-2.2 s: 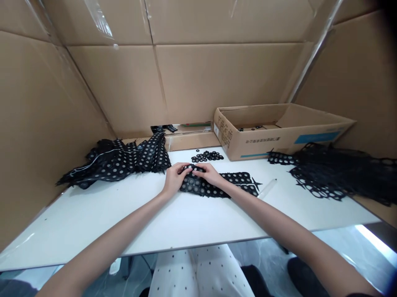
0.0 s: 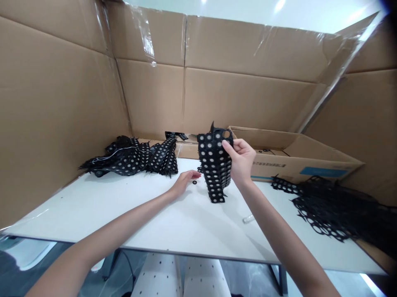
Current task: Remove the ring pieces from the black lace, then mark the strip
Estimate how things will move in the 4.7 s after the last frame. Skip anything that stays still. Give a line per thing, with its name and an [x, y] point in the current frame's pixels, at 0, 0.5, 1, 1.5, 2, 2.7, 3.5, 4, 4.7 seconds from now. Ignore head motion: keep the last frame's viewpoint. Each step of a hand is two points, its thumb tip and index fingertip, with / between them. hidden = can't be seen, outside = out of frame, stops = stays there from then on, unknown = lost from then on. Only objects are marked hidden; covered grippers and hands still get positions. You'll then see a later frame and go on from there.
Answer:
black perforated lace strip: [215, 163] [185, 206] [185, 210] [185, 212] [184, 212] [185, 211] [184, 213] [182, 214] [184, 209]
right hand: [227, 143]/[228, 144] [203, 172]/[208, 174] [204, 180]/[203, 175] [204, 184]/[205, 186] [211, 174]/[211, 182] [214, 176]/[213, 170] [202, 188]/[202, 183] [204, 183]/[202, 189] [209, 179]/[207, 172]

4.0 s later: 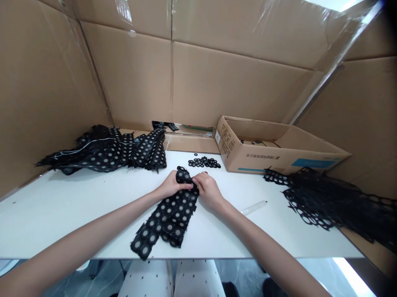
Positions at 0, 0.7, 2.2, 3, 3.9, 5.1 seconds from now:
black perforated lace strip: [170, 213] [172, 207] [175, 208] [176, 209] [178, 209] [178, 213]
left hand: [194, 187]/[190, 184] [193, 181]/[192, 174] [193, 184]/[192, 174] [193, 183]/[191, 174] [193, 183]/[191, 173] [194, 188]/[193, 181]
right hand: [194, 178]/[192, 185] [200, 174]/[198, 166] [205, 170]/[202, 164] [203, 171]/[201, 172] [203, 169]/[201, 177] [193, 178]/[193, 185]

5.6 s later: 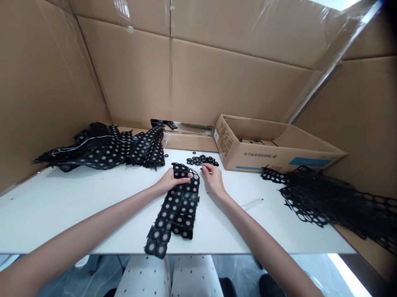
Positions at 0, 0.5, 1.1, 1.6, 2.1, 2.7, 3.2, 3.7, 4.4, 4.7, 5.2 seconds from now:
black perforated lace strip: [177, 207] [180, 202] [179, 204] [180, 205] [180, 202] [180, 203] [180, 202] [180, 202] [181, 198] stops
left hand: [191, 181]/[191, 176] [184, 170]/[188, 171] [191, 186]/[189, 180] [191, 187]/[191, 180] [190, 184]/[190, 176] [192, 188]/[191, 178] [189, 190]/[191, 175] [190, 189]/[191, 176] [190, 185]/[189, 178] [189, 182]/[189, 175] [188, 182]/[189, 173]
right hand: [205, 165]/[201, 167] [191, 178]/[189, 173] [189, 180]/[188, 178] [206, 165]/[205, 164] [192, 177]/[191, 174] [201, 163]/[203, 177] [198, 168]/[199, 161] [188, 182]/[188, 183] [204, 167]/[201, 169] [195, 174]/[192, 167] [193, 173]/[189, 176]

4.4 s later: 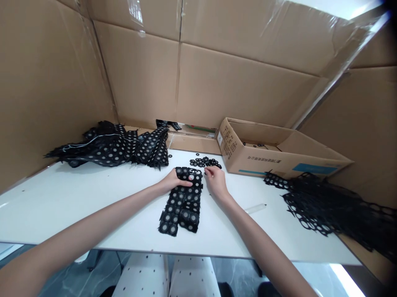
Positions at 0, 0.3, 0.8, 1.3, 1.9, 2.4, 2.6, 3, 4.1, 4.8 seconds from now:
left hand: [193, 186]/[192, 179] [193, 183]/[192, 176] [192, 183]/[192, 174] [189, 177]/[192, 171] [195, 188]/[194, 172] [194, 187]/[194, 176] [195, 188]/[195, 179] [195, 189]/[195, 179] [196, 190]/[194, 182] [194, 184]/[194, 176]
right hand: [208, 169]/[204, 171] [198, 175]/[196, 168] [196, 175]/[192, 177] [199, 174]/[201, 168] [198, 174]/[198, 170] [197, 174]/[202, 185] [201, 168]/[207, 182] [222, 161]/[215, 170] [201, 167]/[200, 177] [195, 179]/[195, 177]

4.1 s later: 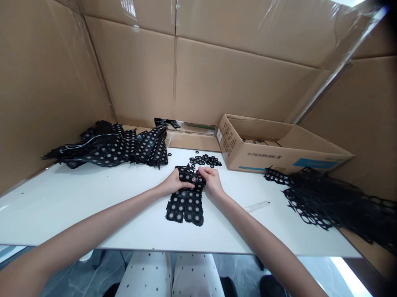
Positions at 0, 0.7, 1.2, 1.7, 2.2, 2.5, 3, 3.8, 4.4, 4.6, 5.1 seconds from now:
black perforated lace strip: [186, 196] [185, 193] [186, 193] [186, 194] [187, 187] stops
left hand: [196, 188]/[194, 179] [194, 182]/[194, 174] [194, 183]/[194, 175] [194, 179]/[195, 173] [191, 177]/[193, 172] [195, 183]/[193, 173] stops
right hand: [201, 165]/[200, 175] [194, 177]/[195, 175] [199, 168]/[198, 179] [208, 165]/[206, 164] [195, 176]/[194, 170] [194, 177]/[193, 174] [219, 160]/[213, 164] [193, 175]/[191, 177] [207, 163]/[205, 169] [217, 162]/[214, 163] [198, 174]/[194, 170]

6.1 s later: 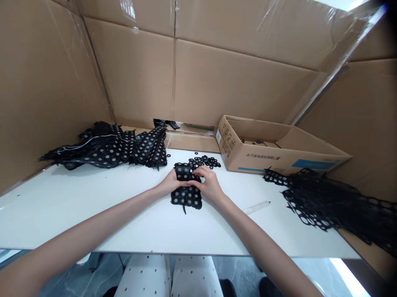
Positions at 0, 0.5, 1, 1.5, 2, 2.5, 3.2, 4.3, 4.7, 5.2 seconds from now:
black perforated lace strip: [186, 186] [187, 186] [186, 183] [184, 185] [185, 186] [186, 184] [188, 183] [185, 177] [185, 179] [184, 181]
right hand: [189, 181]/[192, 176] [204, 164]/[203, 172] [206, 169]/[205, 168] [194, 177]/[192, 171] [201, 166]/[199, 179] [204, 168]/[204, 165] [194, 176]/[190, 172] [203, 168]/[201, 161] [196, 175]/[197, 161] [192, 176]/[190, 173]

